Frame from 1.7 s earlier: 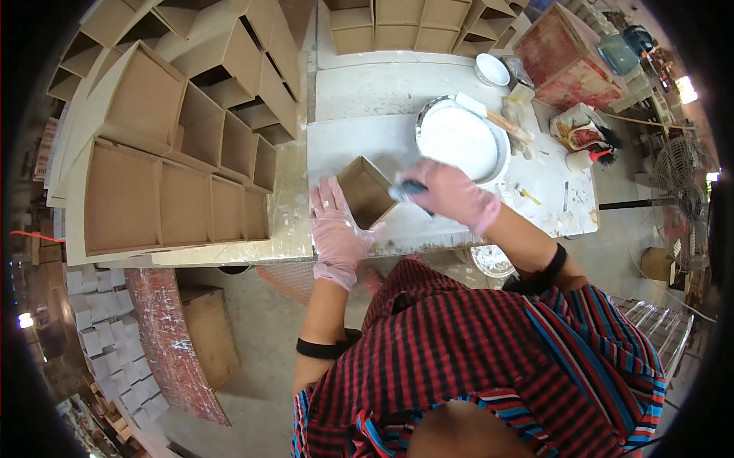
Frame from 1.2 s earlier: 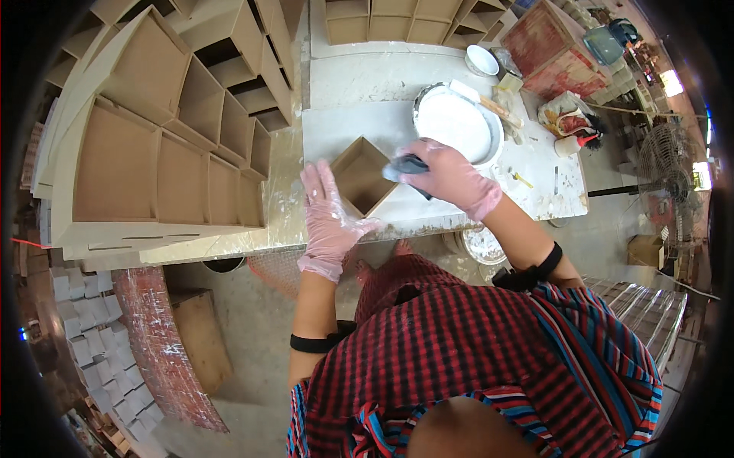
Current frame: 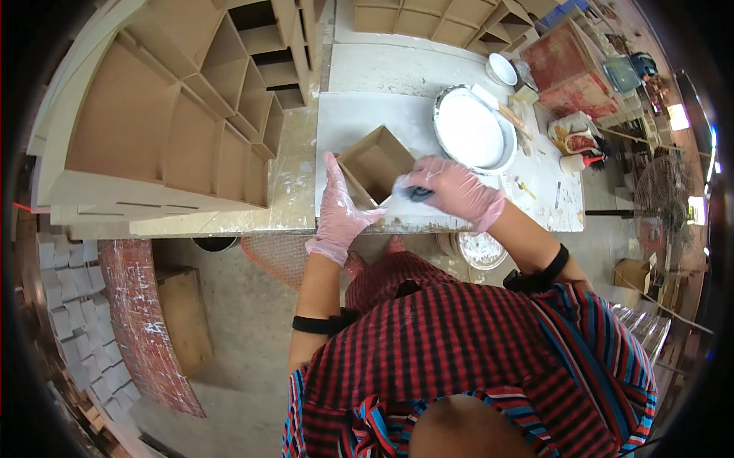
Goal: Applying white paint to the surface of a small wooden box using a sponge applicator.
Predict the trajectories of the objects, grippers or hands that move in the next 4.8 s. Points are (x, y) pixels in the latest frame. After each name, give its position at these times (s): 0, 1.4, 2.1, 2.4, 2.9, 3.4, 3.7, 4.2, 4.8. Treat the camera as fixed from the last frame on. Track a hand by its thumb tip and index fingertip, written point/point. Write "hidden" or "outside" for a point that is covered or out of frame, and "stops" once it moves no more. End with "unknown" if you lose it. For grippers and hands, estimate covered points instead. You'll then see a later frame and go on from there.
small open wooden box: (376, 167) (381, 178) (379, 169) (377, 168) (376, 168) (368, 169) (368, 168) (358, 173) (363, 184)
blue-gray sponge applicator: (413, 192) (347, 151) (372, 118) (394, 112) (416, 149) (416, 187) (412, 192) (482, 189) (424, 151)
left hand: (385, 211)/(328, 154) (386, 213)/(330, 156) (384, 213)/(330, 155) (382, 213)/(328, 158) (381, 213)/(329, 157) (375, 210)/(325, 159) (373, 211)/(322, 156) (376, 178)/(380, 175) (356, 171)/(363, 165)
right hand: (419, 194)/(405, 179) (359, 148)/(348, 144) (377, 128)/(368, 123) (396, 117)/(388, 112) (416, 156)/(411, 143) (417, 196)/(409, 184) (422, 196)/(414, 189) (495, 180)/(471, 171) (426, 164)/(420, 137)

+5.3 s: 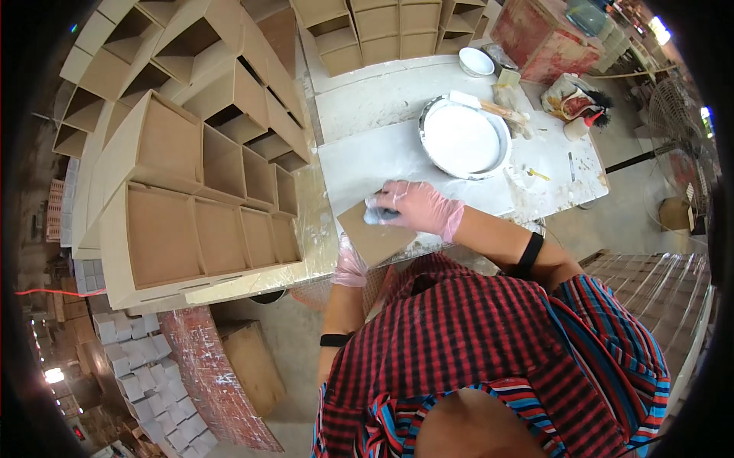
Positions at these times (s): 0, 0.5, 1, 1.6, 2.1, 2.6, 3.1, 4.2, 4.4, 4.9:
small open wooden box: (374, 235) (361, 209) (368, 180) (383, 182) (386, 174) (407, 172) (404, 190) (367, 178) (358, 181) (327, 178)
blue-gray sponge applicator: (381, 212) (371, 181) (498, 151) (471, 151) (494, 139) (441, 153) (395, 153) (402, 211) (416, 117) (405, 137)
left hand: (368, 207)/(385, 197) (342, 200)/(357, 190) (342, 173)/(368, 161) (342, 177)/(359, 164) (345, 169)/(365, 156) (368, 152)/(392, 142) (359, 160)/(385, 145) (333, 165)/(362, 150) (354, 189)/(372, 166) (373, 208)/(356, 180)
right hand: (387, 225)/(372, 208) (375, 203)/(373, 186) (488, 163)/(496, 147) (478, 154)/(473, 144) (488, 130)/(482, 124) (449, 152)/(437, 131) (406, 174)/(386, 157) (414, 214)/(393, 198) (412, 134)/(403, 105) (402, 166)/(391, 142)

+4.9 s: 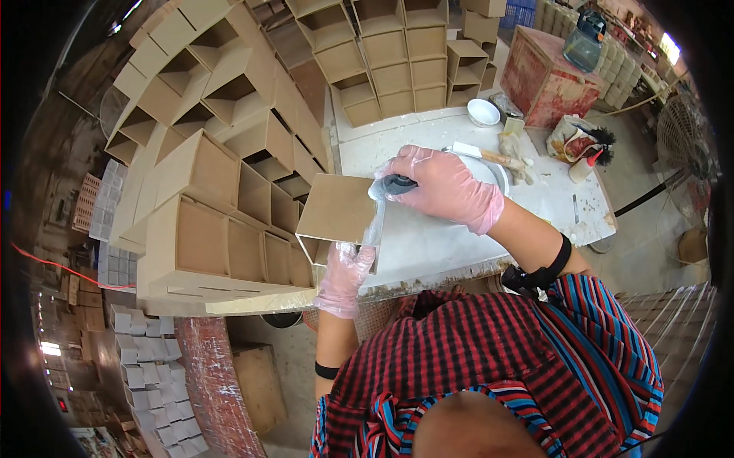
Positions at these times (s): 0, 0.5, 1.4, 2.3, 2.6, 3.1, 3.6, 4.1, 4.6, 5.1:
small open wooden box: (339, 215) (345, 209) (362, 228) (365, 223) (365, 219) (368, 223) (367, 231) stops
blue-gray sponge applicator: (393, 185) (381, 220) (395, 214) (392, 238) (389, 248) (370, 264) (399, 269) (420, 267) (398, 269) (377, 288)
left hand: (374, 243)/(364, 219) (375, 245)/(365, 218) (323, 222)/(347, 204) (328, 211)/(355, 197) (331, 210)/(361, 196) (341, 215)/(372, 203) (333, 218)/(363, 206) (322, 218)/(351, 202) (323, 214)/(356, 201) (337, 221)/(369, 209)
right hand: (390, 208)/(383, 190) (380, 218)/(374, 199) (410, 216)/(386, 209) (402, 244)/(383, 236) (401, 247)/(371, 243) (383, 252)/(358, 251) (412, 254)/(378, 254) (429, 258)/(402, 257) (417, 266)/(385, 264) (384, 273)/(355, 275)

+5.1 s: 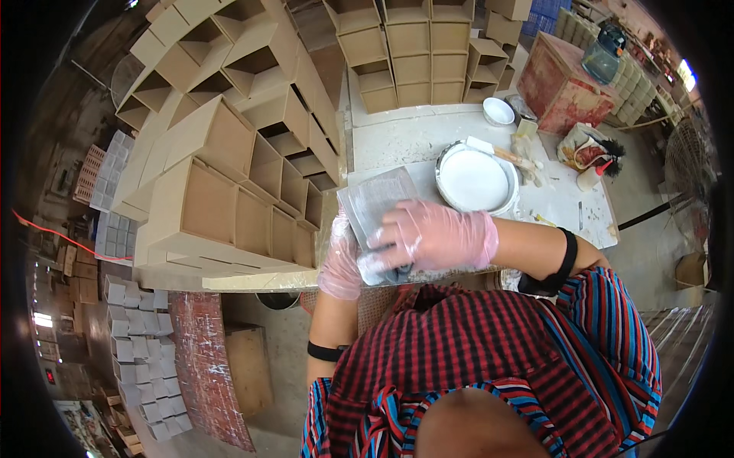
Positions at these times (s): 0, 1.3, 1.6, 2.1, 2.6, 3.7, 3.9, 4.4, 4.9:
small open wooden box: (376, 211) (362, 210) (358, 211) (360, 211) (362, 211) (319, 193) (334, 194) (316, 196) (338, 201)
blue-gray sponge applicator: (384, 270) (423, 152) (381, 161) (351, 232) (369, 166) (374, 204) (389, 154) (387, 227) (356, 157)
left hand: (348, 200)/(381, 190) (335, 202)/(359, 184) (344, 197)/(353, 181) unknown
right hand: (392, 256)/(364, 255) (413, 152)/(408, 136) (380, 180)/(368, 155) (360, 221)/(341, 205) (373, 184)/(359, 157) (385, 209)/(363, 192) (386, 168)/(376, 138) (393, 225)/(370, 204) (359, 185)/(337, 155)

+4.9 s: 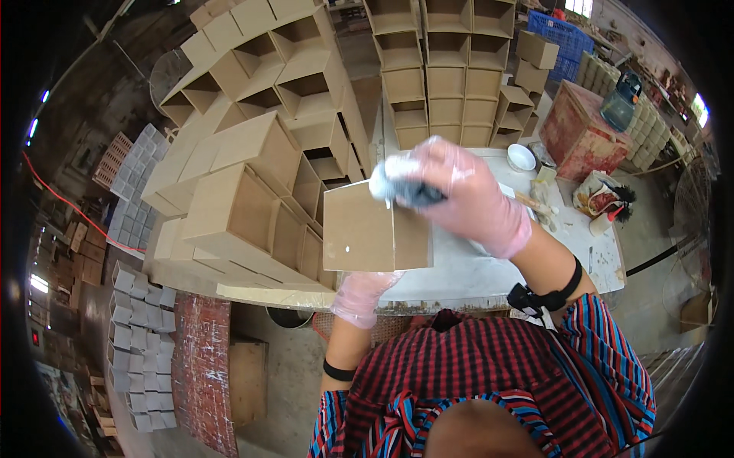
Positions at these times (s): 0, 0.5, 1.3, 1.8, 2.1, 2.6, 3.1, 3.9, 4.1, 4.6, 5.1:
small open wooden box: (374, 228) (356, 223) (370, 218) (369, 217) (382, 227) (374, 234) (376, 233) (379, 224) (379, 220) (392, 212) (402, 230)
blue-gray sponge applicator: (406, 189) (413, 257) (417, 231) (413, 296) (431, 227) (381, 232) (383, 209) (459, 154) (461, 183) (452, 199) (424, 216)
left hand: (407, 248)/(395, 213) (401, 243)/(390, 209) (410, 237)/(391, 199) (404, 238)/(389, 201) (415, 239)/(407, 204) (419, 238)/(407, 196) (418, 235)/(407, 193) (408, 244)/(398, 203) (347, 226)/(366, 194) (357, 208)/(378, 193) (376, 209)/(396, 200)
right hand: (405, 214)/(391, 185) (432, 263)/(403, 248) (413, 244)/(403, 218) (422, 287)/(402, 272) (436, 226)/(418, 207) (398, 236)/(374, 217) (391, 238)/(366, 218) (443, 164)/(441, 139) (457, 179)/(455, 157) (449, 212)/(445, 185) (433, 220)/(415, 201)

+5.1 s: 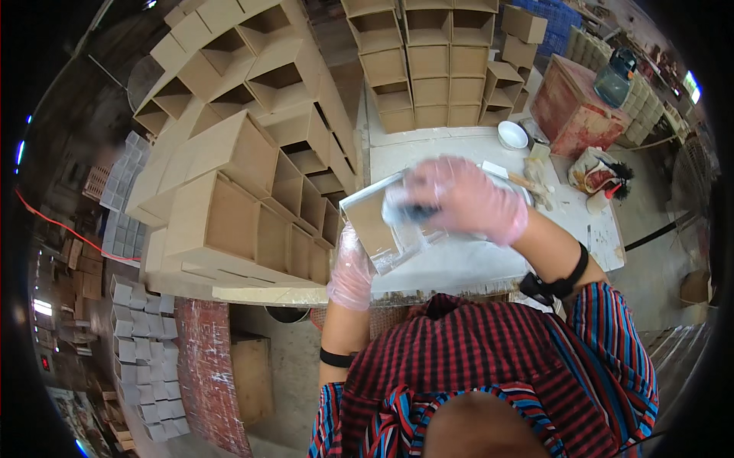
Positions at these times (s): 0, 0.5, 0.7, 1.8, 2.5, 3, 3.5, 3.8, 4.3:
small open wooden box: (388, 223) (398, 235) (394, 247) (394, 238) (384, 232) (400, 248) (387, 226) (387, 235) (377, 234)
blue-gray sponge applicator: (408, 210) (382, 204) (373, 241) (420, 199) (400, 267) (382, 229) (400, 282) (397, 199) (405, 195)
left hand: (359, 204)/(379, 192) (376, 207)/(397, 193) (371, 215)/(393, 204) (396, 238)/(395, 218) (374, 219)/(401, 208) (373, 212)/(396, 201) (363, 214)/(382, 203) (360, 205)/(385, 195) (356, 214)/(374, 203)
right hand: (419, 212)/(397, 195) (394, 220)/(370, 202) (384, 244)/(357, 233) (425, 218)/(408, 203) (408, 253)/(381, 245) (396, 239)/(371, 228) (408, 279)/(385, 275) (406, 219)/(384, 204) (415, 211)/(392, 196)

